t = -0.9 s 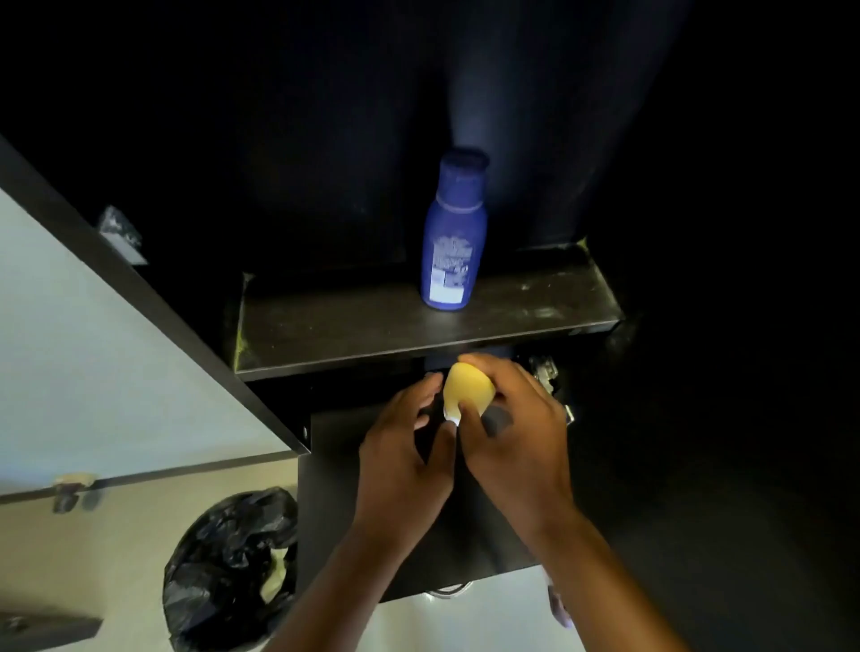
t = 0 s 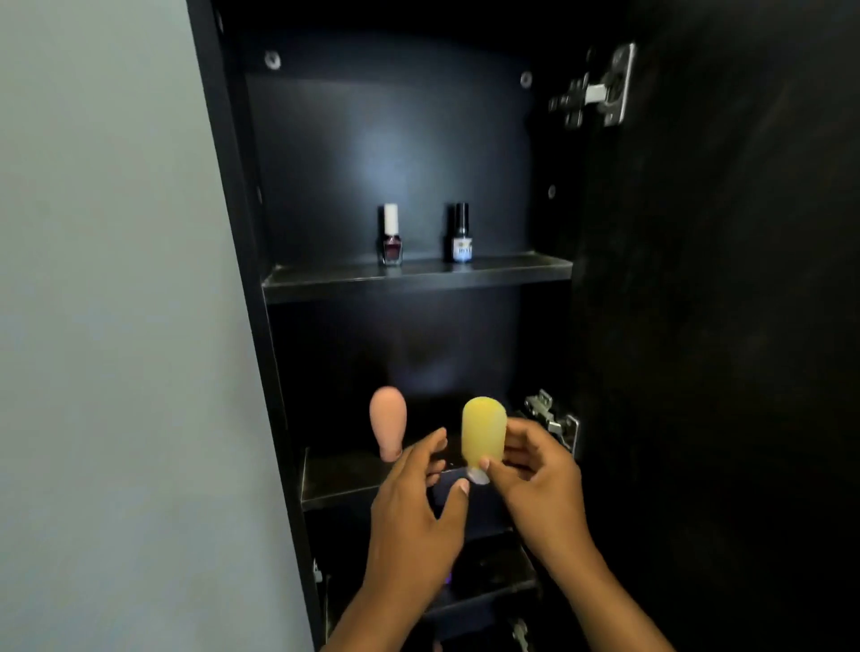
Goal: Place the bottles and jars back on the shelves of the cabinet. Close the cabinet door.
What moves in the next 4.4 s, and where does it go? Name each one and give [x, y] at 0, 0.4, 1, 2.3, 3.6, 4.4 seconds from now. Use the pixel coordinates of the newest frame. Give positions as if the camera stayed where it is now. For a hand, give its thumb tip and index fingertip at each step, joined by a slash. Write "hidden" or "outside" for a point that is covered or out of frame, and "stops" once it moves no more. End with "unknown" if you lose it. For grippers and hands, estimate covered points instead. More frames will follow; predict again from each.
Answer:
yellow squeeze bottle: [484, 437] [482, 407] [481, 408] [481, 408] hidden hidden
black mirrored cabinet door: [726, 336] [726, 336] [726, 336] [837, 453] [475, 467] [454, 379]
left hand: [465, 482]/[446, 426] [479, 488]/[460, 424] [471, 513]/[452, 447] outside outside/[317, 638] [263, 494]/[257, 488]
right hand: [481, 468]/[489, 431] [475, 430]/[486, 402] [519, 451]/[533, 420] outside outside [330, 546]/[330, 548]

